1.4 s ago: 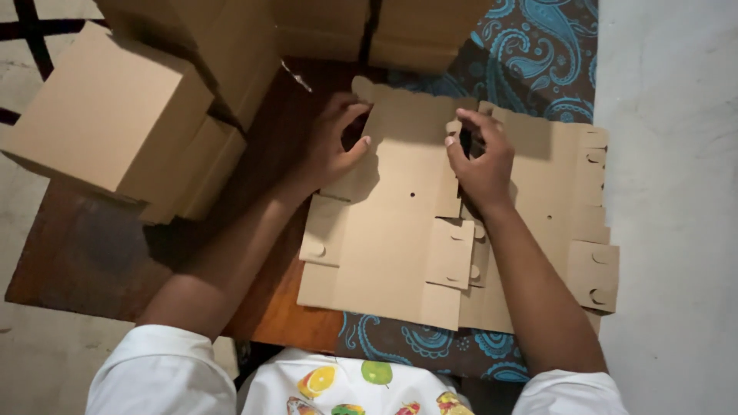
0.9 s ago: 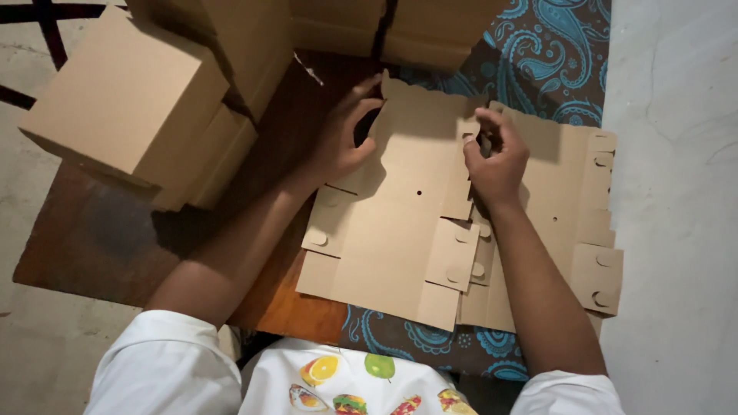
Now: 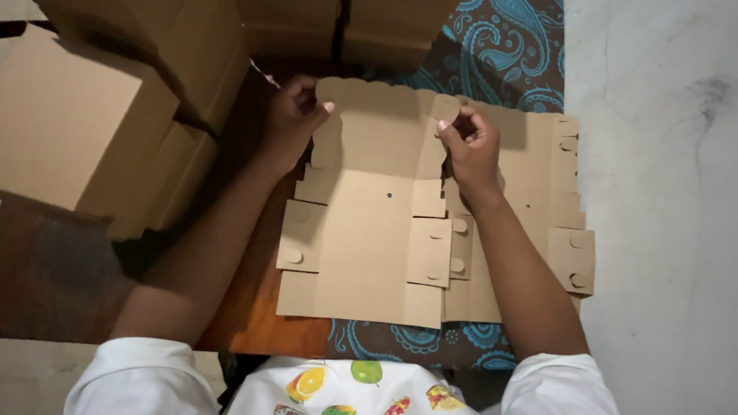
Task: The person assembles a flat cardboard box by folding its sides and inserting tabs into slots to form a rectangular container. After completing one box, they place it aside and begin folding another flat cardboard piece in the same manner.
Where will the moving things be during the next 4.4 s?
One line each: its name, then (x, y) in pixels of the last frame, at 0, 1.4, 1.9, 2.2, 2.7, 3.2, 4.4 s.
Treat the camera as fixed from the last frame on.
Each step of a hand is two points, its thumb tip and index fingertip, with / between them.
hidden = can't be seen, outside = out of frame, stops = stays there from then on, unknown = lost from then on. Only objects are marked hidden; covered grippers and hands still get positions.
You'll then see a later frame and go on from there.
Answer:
flat brown cardboard box blank: (369, 205) (365, 222) (366, 220) (367, 211) (377, 191) (362, 183) (358, 188)
left hand: (331, 107)/(328, 92) (345, 159)/(343, 143) (378, 212)/(391, 184) (392, 227)/(398, 186) (364, 176)/(360, 140) (370, 228)/(362, 233) (371, 182)/(381, 146)
right hand: (441, 122)/(443, 119) (412, 159)/(408, 149) (435, 128)/(426, 117) (447, 126)/(432, 111) (447, 129)/(432, 118) (421, 200)/(406, 186) (376, 163)/(379, 141)

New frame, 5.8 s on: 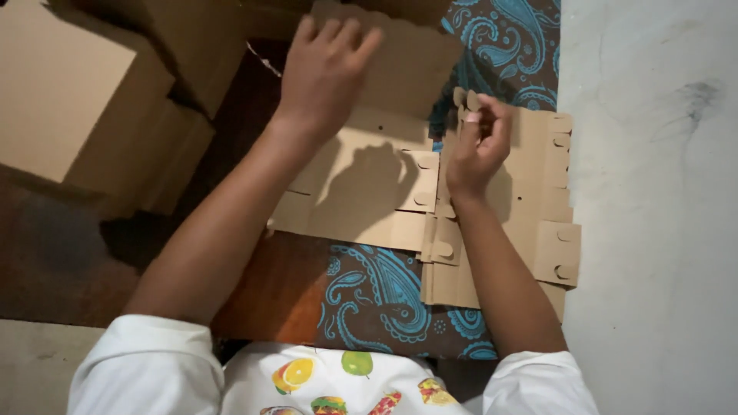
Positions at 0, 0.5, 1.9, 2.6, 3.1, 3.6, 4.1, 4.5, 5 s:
flat brown cardboard box blank: (363, 138) (354, 155) (350, 130) (352, 130) (355, 134) (353, 133) (346, 144) (344, 148) (348, 150)
left hand: (350, 58)/(370, 41) (333, 169)/(335, 155) (309, 159)/(315, 125) (340, 178)/(331, 129) (317, 179)/(307, 113) (309, 178)/(308, 103) (332, 164)/(339, 156) (343, 180)/(339, 178) (313, 175)/(305, 181)
right hand: (472, 115)/(473, 101) (378, 282)/(346, 208) (369, 174)/(366, 155) (352, 187)/(367, 164) (390, 192)/(397, 149) (360, 154)/(387, 102) (349, 168)/(351, 161) (352, 184)/(357, 180) (358, 191)/(360, 193)

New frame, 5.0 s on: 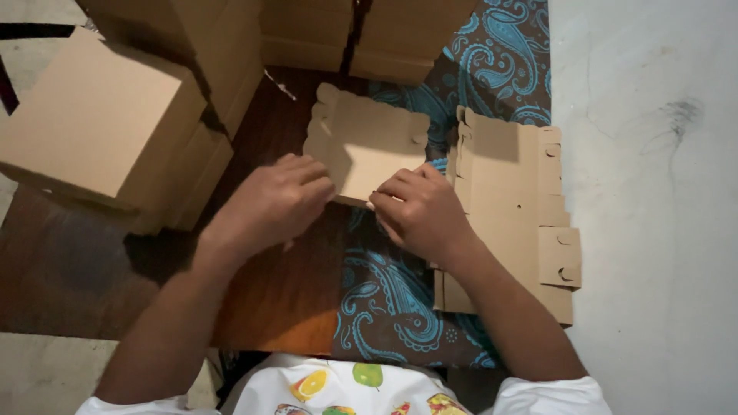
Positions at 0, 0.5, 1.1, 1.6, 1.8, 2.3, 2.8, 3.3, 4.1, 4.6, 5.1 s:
flat brown cardboard box blank: (363, 167) (361, 169) (359, 180) (355, 183) (355, 185) (354, 188) stops
left hand: (331, 191)/(323, 197) (323, 200)/(316, 207) (318, 240)/(340, 215) (324, 293)/(332, 265) (331, 290)/(332, 269) (339, 139)/(322, 83) (347, 143)/(344, 82) (348, 143)/(339, 106) (348, 142)/(316, 94) (319, 117)/(320, 98) (330, 137)/(337, 121)
right hand: (372, 205)/(374, 207) (397, 218)/(396, 216) (407, 255)/(406, 231) (406, 295)/(409, 281) (403, 286)/(410, 276) (421, 115)/(442, 125) (411, 140)/(412, 117) (400, 134)/(392, 110) (413, 131)/(412, 119) (434, 121)/(444, 128) (396, 139)/(393, 118)

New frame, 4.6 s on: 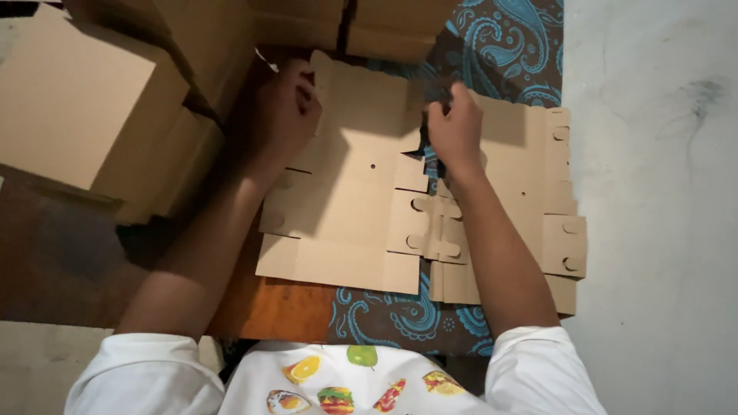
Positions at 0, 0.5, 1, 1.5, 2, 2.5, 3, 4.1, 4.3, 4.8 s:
left hand: (314, 99)/(314, 79) (328, 120)/(335, 103) (322, 107)/(330, 101) (336, 128)/(336, 106) (309, 114)/(312, 102) (302, 185)/(296, 144) (321, 166)/(329, 145) (323, 172)/(325, 168) (324, 174)/(334, 167) (310, 161)/(305, 150)
right hand: (437, 104)/(447, 112) (397, 123)/(394, 100) (398, 117)/(391, 106) (384, 139)/(388, 110) (426, 132)/(428, 120) (409, 202)/(405, 161) (414, 178)/(424, 147) (388, 194)/(386, 172) (389, 193)/(381, 172) (410, 171)/(421, 172)

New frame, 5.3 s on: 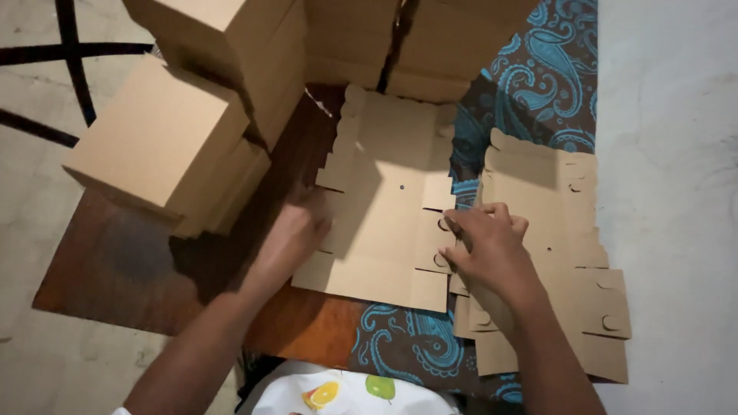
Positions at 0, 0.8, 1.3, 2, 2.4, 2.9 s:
left hand: (328, 225)/(319, 231) (321, 229)/(314, 240) (332, 202)/(319, 212) (368, 235)/(375, 215) (366, 236)/(374, 225) (358, 232)/(367, 226)
right hand: (446, 248)/(446, 224) (438, 248)/(444, 225) (455, 222)/(458, 202) (411, 242)/(407, 230) (409, 246)/(406, 226) (416, 234)/(413, 227)

